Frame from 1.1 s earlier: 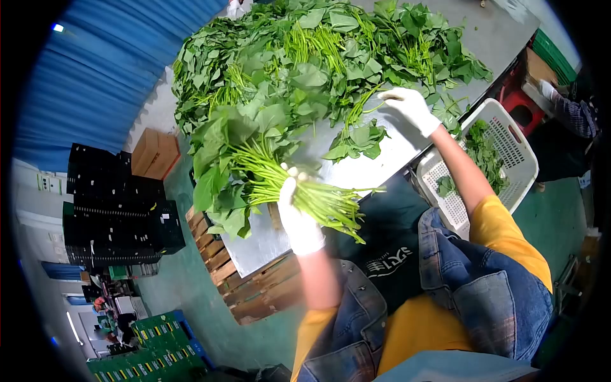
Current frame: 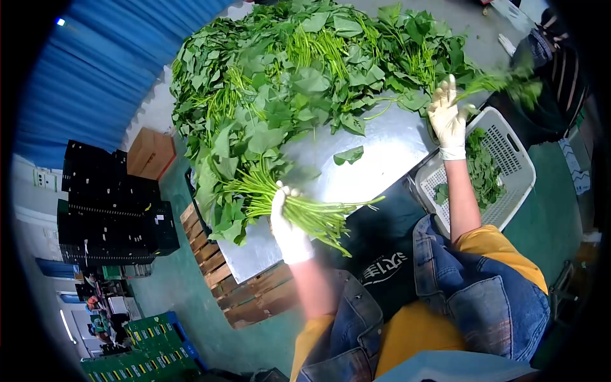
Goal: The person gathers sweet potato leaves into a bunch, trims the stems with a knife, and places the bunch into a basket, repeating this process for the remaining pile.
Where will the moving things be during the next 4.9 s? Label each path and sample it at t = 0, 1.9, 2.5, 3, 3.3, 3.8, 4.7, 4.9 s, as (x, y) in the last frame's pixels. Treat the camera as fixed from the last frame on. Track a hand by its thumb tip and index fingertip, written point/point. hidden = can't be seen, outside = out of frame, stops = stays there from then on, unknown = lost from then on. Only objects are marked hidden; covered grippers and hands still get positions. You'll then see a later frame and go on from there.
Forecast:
large bunch of sweet potato leaves: (263, 191) (318, 138) (236, 285) (274, 280) (334, 228) (424, 194) (442, 209) (419, 170)
curved knife with wooden handle: (268, 217) (268, 217) (263, 211) (276, 197) (392, 152) (464, 178) (485, 224) (449, 166)
left hand: (282, 192)/(278, 183) (336, 185)/(326, 171) (251, 273)/(243, 272) (266, 259)/(265, 257) (334, 204)/(334, 198) (436, 176)/(428, 170) (463, 180)/(459, 166) (412, 126)/(408, 125)
right hand: (465, 105)/(439, 79) (344, 186)/(335, 179) (258, 227)/(259, 220) (283, 207)/(278, 197) (390, 159)/(389, 160) (466, 188)/(467, 177) (481, 229)/(482, 231) (448, 178)/(452, 161)

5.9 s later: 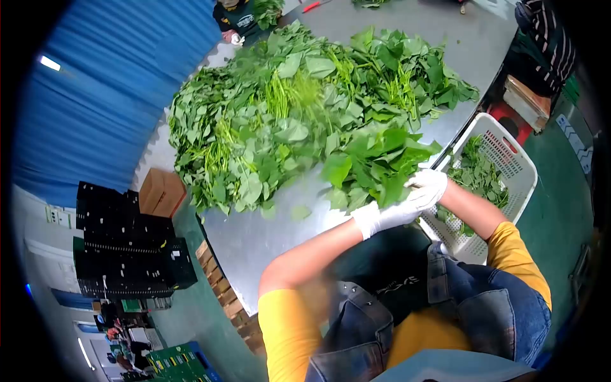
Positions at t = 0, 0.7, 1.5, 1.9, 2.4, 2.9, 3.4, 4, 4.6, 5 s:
large bunch of sweet potato leaves: (382, 167) outside (407, 18) (424, 42) stops
curved knife with wooden handle: (351, 188) (356, 183) (356, 183) (356, 183) (356, 183) (356, 183) (356, 183) (356, 183) (332, 206) (317, 222)
handful of long-stemmed greens: hidden hidden hidden hidden hidden (234, 148) (246, 153) (250, 151) (170, 167) (292, 137)
left hand: (412, 199)/(433, 190) (429, 191)/(429, 158) (425, 177)/(428, 155) (418, 189)/(423, 170) (285, 221)/(274, 211) (252, 138)/(228, 152) (271, 159)/(261, 152) (273, 154)/(239, 157) (192, 177)/(179, 167) (268, 140)/(278, 116)
right hand: (406, 184)/(398, 187) (451, 9)/(449, 13) (436, 24)/(440, 17) (346, 101)/(340, 90) (267, 150)/(278, 112) (290, 139)/(304, 104) (271, 164)/(267, 140) (281, 211)/(272, 178) (344, 209)/(339, 203) (340, 225)/(330, 204)

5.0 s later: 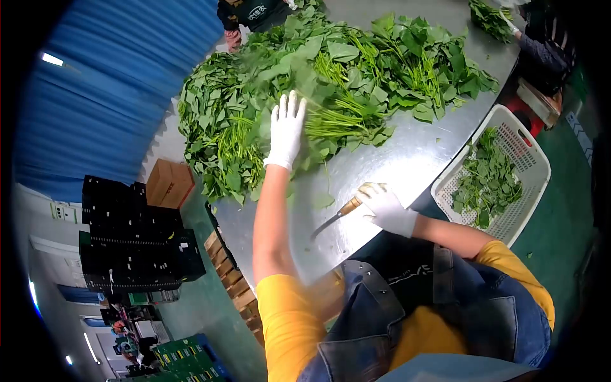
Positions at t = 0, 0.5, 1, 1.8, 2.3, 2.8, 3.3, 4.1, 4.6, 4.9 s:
curved knife with wooden handle: (341, 212) (329, 213) (283, 239) (288, 237) stops
handful of long-stemmed greens: (320, 119) (301, 150) stops
single stem with broad leaves: hidden hidden (291, 67) (290, 152) (305, 164) (308, 159) (304, 183) (316, 173) (343, 148) (334, 163)
left hand: (290, 125)/(301, 99) (359, 199)/(353, 180) (310, 233)/(305, 221) (317, 179)/(312, 173) (328, 175)/(320, 173) (342, 180)/(330, 176) (336, 181)/(327, 178) (334, 183)/(336, 176) (357, 182)/(348, 172) (359, 184)/(354, 172)
right hand: (366, 215)/(356, 193) (360, 139)/(352, 127) (324, 95)/(320, 102) (359, 200)/(354, 206) (344, 218)/(329, 199) (357, 177)/(352, 189) (386, 161)/(376, 162) (369, 210)/(364, 214) (373, 202)/(371, 198) (386, 195)/(387, 194)

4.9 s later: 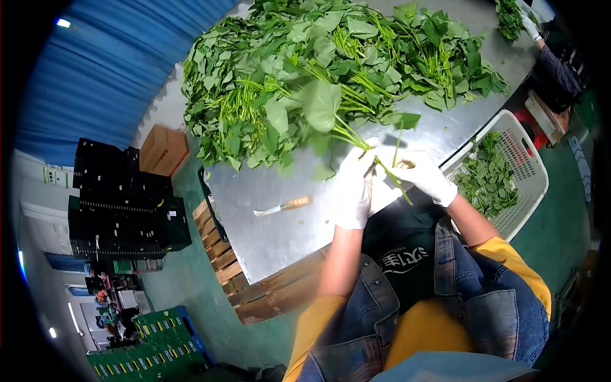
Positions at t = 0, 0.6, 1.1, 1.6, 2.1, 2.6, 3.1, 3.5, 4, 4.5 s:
single stem with broad leaves: (344, 132) (300, 165) (298, 164) (304, 147) (304, 167) (301, 170) (298, 174) (308, 174) (315, 170) (308, 175)
single leaf with stalk: (403, 122) (489, 106) (489, 106) (489, 106) (489, 106) (489, 106) hidden hidden hidden hidden
leafy sweet potato shoot: hidden (370, 83) (392, 50) (365, 85) (519, 136) hidden hidden hidden hidden hidden
loose clump of leafy stems: hidden hidden (442, 59) (442, 59) (442, 59) (444, 48) (443, 21) (430, 95) (422, 92) (422, 92)
left hand: (367, 156)/(363, 144) (304, 163)/(316, 161) (334, 152)/(336, 142) (363, 140)/(355, 125) (335, 155)/(336, 147) (345, 165)/(341, 155) (336, 170)/(338, 162) (341, 168)/(345, 161) (346, 167)/(349, 159) (338, 170)/(345, 162)
right hand: (392, 171)/(393, 172) (396, 100)/(393, 91) (410, 106)/(402, 113) (395, 151)/(386, 156) (463, 118)/(457, 108) (422, 66)/(447, 49) (459, 32)/(451, 25) (455, 89)/(454, 81) (456, 113)/(457, 100) (448, 68)/(445, 63)

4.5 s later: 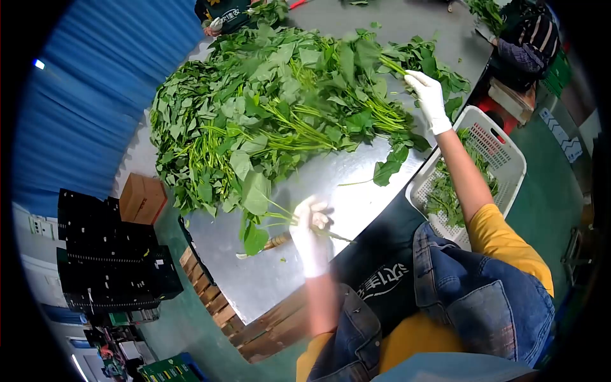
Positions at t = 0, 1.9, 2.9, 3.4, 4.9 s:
single stem with broad leaves: (279, 215) (292, 189) (296, 194) (300, 178) (323, 158)
leafy sweet potato shoot: (372, 57) (457, 108) hidden hidden hidden
leafy sweet potato shoot: hidden hidden (405, 73) (409, 77) (400, 161)
left hand: (307, 205)/(312, 197) (334, 181)/(335, 174) (335, 190)/(340, 187) (341, 176)/(344, 172) (365, 157)/(364, 154)
right hand: (403, 81)/(399, 77) (432, 142)/(425, 136) (405, 96)/(400, 90) (398, 94)/(384, 93) (393, 175)/(387, 174)

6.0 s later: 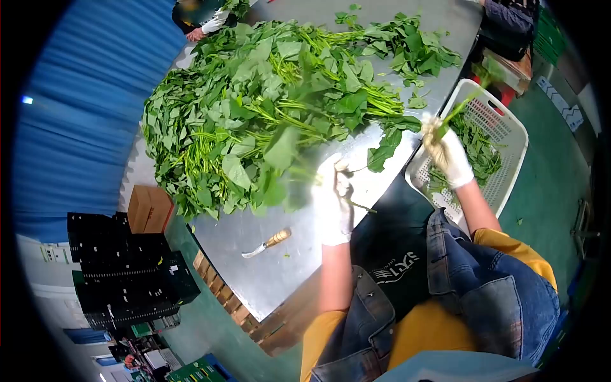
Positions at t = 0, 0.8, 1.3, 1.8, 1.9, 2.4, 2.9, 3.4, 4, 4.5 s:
single stem with broad leaves: (301, 174) (294, 182) (292, 182) (291, 156) (289, 151) (316, 148) (311, 154) (327, 145) (275, 198) (273, 198)
small cluster of leafy shoots: hidden (354, 38) (336, 54) (307, 86) (301, 100) (366, 91) (464, 97) (453, 151) hidden hidden
small cluster of leafy shoots: hidden hidden hidden hidden hidden hidden hidden hidden (360, 90) (352, 71)
left hand: (338, 167)/(339, 162) (331, 176)/(333, 170) (328, 169)/(328, 161) (339, 140)/(331, 126) (336, 134)/(325, 121) (349, 138)/(352, 133) (355, 153)/(352, 150) (363, 152)/(360, 141) (297, 191)/(307, 184) (298, 187)/(307, 181)
right hand: (436, 129)/(419, 124) (384, 69)/(384, 60) (375, 86)/(362, 81) (358, 127)/(349, 116) (356, 136)/(346, 126) (392, 131)/(378, 127) (451, 131)/(440, 123) (493, 124)/(489, 116) (397, 111)/(387, 103) (393, 107)/(384, 105)

